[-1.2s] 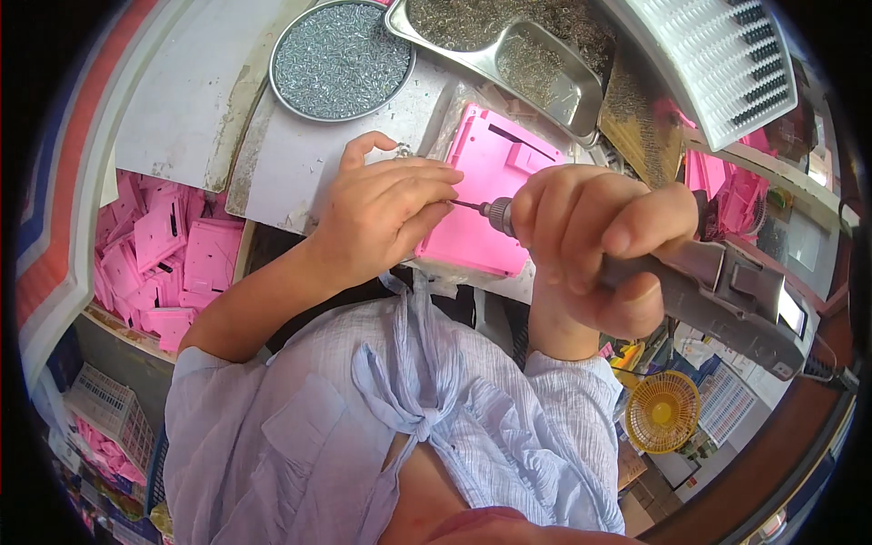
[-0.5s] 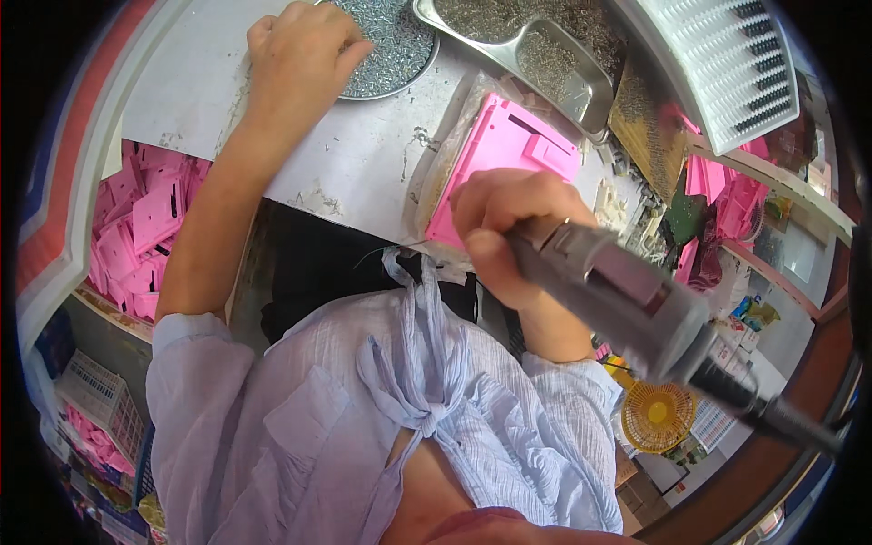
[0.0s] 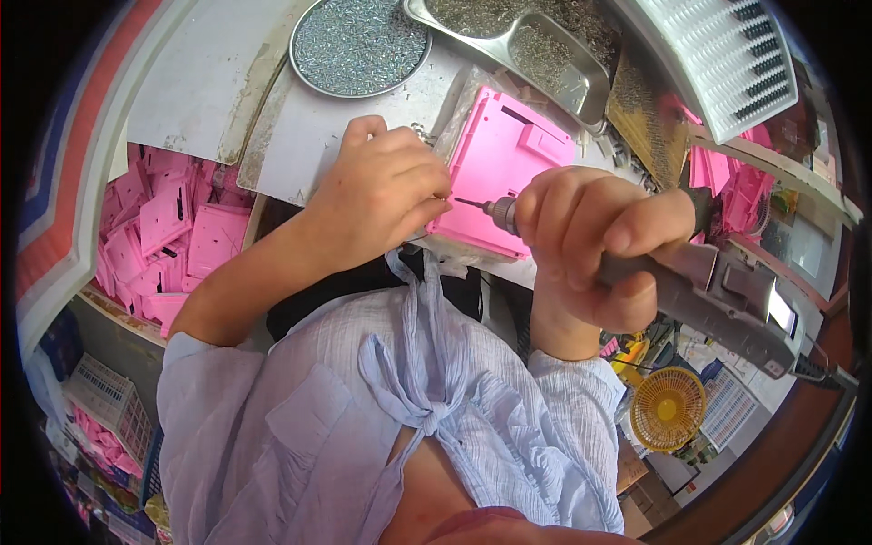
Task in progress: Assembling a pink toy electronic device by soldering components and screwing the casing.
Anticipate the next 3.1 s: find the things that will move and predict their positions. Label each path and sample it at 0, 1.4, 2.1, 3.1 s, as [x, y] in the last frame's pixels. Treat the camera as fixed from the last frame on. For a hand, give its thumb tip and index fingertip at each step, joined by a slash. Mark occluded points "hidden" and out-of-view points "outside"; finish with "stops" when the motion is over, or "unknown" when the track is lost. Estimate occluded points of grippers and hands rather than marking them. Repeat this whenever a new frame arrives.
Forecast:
gray electric screwdriver: [668, 279] [567, 350] [704, 269] [728, 348]
pink plastic toy casing: [499, 172] [499, 172] [499, 172] [508, 190]
left hand: [437, 204]/[437, 189] [429, 229]/[475, 206] [500, 216]/[525, 194] [504, 174]/[513, 140]
right hand: [641, 326]/[620, 238] [446, 287]/[472, 268] [653, 211]/[659, 201] [718, 334]/[725, 316]

